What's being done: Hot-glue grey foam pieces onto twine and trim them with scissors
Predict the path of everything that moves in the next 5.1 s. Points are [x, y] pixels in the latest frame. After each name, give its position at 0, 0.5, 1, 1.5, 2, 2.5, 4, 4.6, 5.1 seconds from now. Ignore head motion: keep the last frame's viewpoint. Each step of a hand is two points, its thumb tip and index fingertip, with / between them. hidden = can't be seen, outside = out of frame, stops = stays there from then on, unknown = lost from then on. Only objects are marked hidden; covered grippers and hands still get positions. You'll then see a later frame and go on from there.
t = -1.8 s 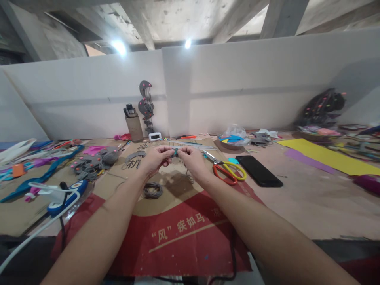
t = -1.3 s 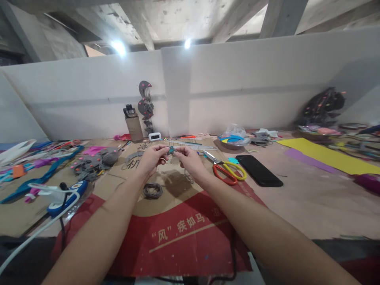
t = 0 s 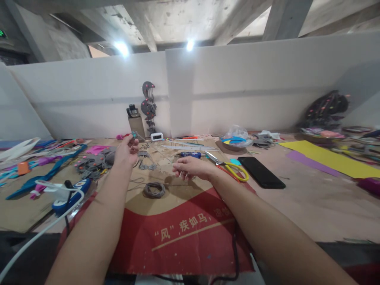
small teal and grey craft ball: [135, 135] [142, 136] [155, 139] [149, 140] [137, 139] [148, 139] [162, 145] stops
blue hot glue gun: [191, 155] [191, 155] [191, 155] [191, 155] [191, 155] [191, 155] [185, 140] [183, 144] [182, 145]
left hand: [134, 136]/[130, 137] [140, 136]/[138, 137] [152, 139]/[151, 139] [148, 139]/[146, 139] [134, 140]/[133, 140] [146, 139]/[145, 139] [162, 144]/[161, 146] stops
right hand: [172, 165]/[175, 172] [174, 165]/[175, 174] [176, 162]/[180, 171] [176, 166]/[177, 169] [177, 206]/[173, 204] [181, 182]/[177, 189] [183, 152]/[181, 146] [182, 154]/[181, 147] [181, 155]/[180, 150]

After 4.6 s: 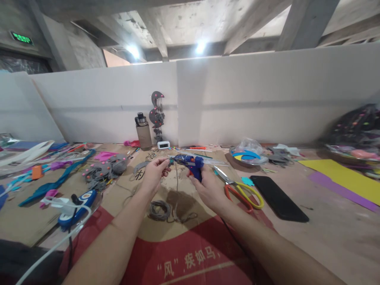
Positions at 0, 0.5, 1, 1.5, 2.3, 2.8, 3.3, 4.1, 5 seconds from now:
small teal and grey craft ball: [172, 161] [171, 162] [171, 162] [171, 162] [167, 161] [180, 164] [183, 166] [183, 175] [185, 170]
blue hot glue gun: [193, 163] [192, 164] [192, 164] [192, 164] [201, 161] hidden hidden hidden hidden
left hand: [171, 160]/[169, 161] [171, 160]/[169, 161] [171, 160]/[169, 161] [171, 160]/[169, 161] [168, 159]/[165, 159] [178, 163]/[177, 163] [183, 166]/[180, 165] [182, 170]/[183, 174] [184, 168]/[180, 171]
right hand: [191, 174]/[190, 165] [190, 174]/[189, 168] [190, 175]/[190, 169] [191, 175]/[190, 170] [197, 171]/[196, 167] [188, 169]/[191, 164] [188, 164]/[188, 165] [188, 173]/[186, 177] [190, 169]/[188, 168]

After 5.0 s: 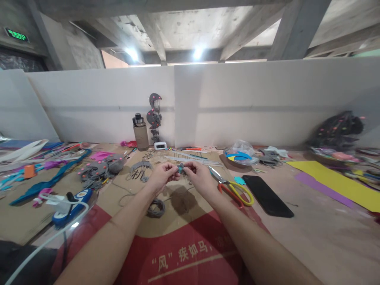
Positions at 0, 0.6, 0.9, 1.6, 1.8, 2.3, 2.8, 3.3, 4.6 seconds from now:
left hand: [180, 167]/[176, 169] [177, 164]/[176, 169] [179, 167]/[175, 164] [181, 170]/[178, 165] [183, 170]/[180, 165] [187, 175]/[185, 171] [188, 175]/[186, 172] [186, 174]/[183, 175] [180, 168]/[178, 170]
right hand: [185, 168]/[184, 167] [184, 171]/[183, 168] [185, 168]/[185, 171] [185, 167]/[186, 175] [186, 166]/[186, 175] [186, 167]/[185, 177] [186, 166]/[186, 177] [183, 168]/[184, 179] [183, 170]/[182, 166]

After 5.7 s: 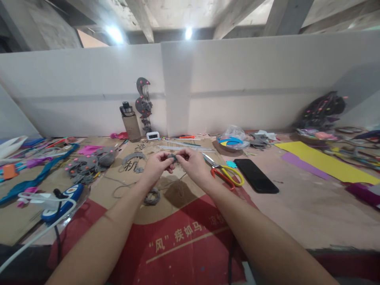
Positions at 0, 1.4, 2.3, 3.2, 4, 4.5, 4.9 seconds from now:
small teal and grey craft ball: [173, 158] [174, 160] [174, 160] [175, 161] [152, 150] [142, 148] [137, 146]
left hand: [175, 159]/[174, 158] [174, 158]/[170, 159] [174, 158]/[174, 159] [177, 158]/[175, 159] [152, 148]/[150, 150] [140, 146]/[137, 147] [136, 145]/[132, 146]
right hand: [177, 156]/[176, 157] [177, 157]/[177, 158] [177, 158]/[180, 159] [177, 159]/[180, 159] [170, 163]/[170, 166] [181, 179]/[180, 183] [210, 195]/[209, 204]

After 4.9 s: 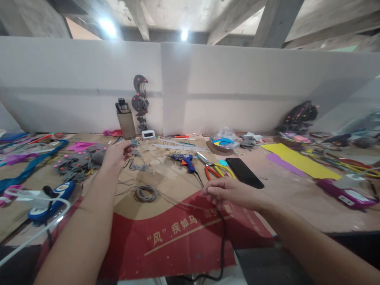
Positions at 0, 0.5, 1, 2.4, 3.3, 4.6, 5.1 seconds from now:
small teal and grey craft ball: [134, 143] [153, 147] [154, 149] [158, 150] stops
blue hot glue gun: [186, 160] [183, 159] [186, 144] [178, 151] [178, 151] [182, 148] [186, 156]
left hand: [133, 142]/[129, 143] [151, 145]/[150, 144] [153, 147]/[151, 148] [157, 147]/[156, 149] [157, 148]/[156, 149] [155, 148]/[154, 149] [158, 148]/[157, 148]
right hand: [206, 189]/[205, 198] [187, 165]/[189, 163] [183, 158]/[181, 149] [176, 162]/[174, 158] [176, 163]/[174, 159] [178, 160]/[178, 155] [186, 161]/[188, 161]

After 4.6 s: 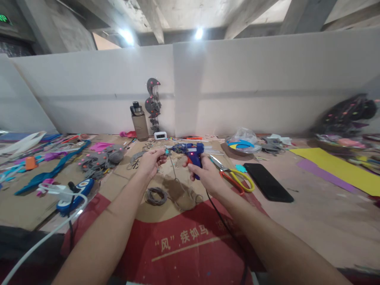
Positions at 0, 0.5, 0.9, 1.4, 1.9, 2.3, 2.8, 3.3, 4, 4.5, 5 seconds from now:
small teal and grey craft ball: [167, 151] [170, 152] [177, 153] [183, 157] [185, 159] [185, 160] [184, 162] [184, 164] [181, 165] stops
blue hot glue gun: [193, 151] [198, 159] [207, 162] stops
left hand: [166, 150]/[165, 151] [169, 150]/[168, 150] [174, 154]/[175, 152] [181, 157]/[182, 156] [183, 157]/[183, 158] [184, 157]/[183, 159] [184, 159]/[182, 162] [184, 160]/[183, 163] [180, 162]/[180, 164] stops
right hand: [189, 164]/[189, 158] [198, 165]/[201, 164] [182, 160]/[186, 156] [187, 155]/[187, 157] [189, 157]/[191, 159] [190, 157]/[191, 158] [188, 160]/[183, 161] [190, 162]/[184, 161] [188, 168]/[180, 167] [186, 166]/[182, 163] [185, 169]/[179, 167]

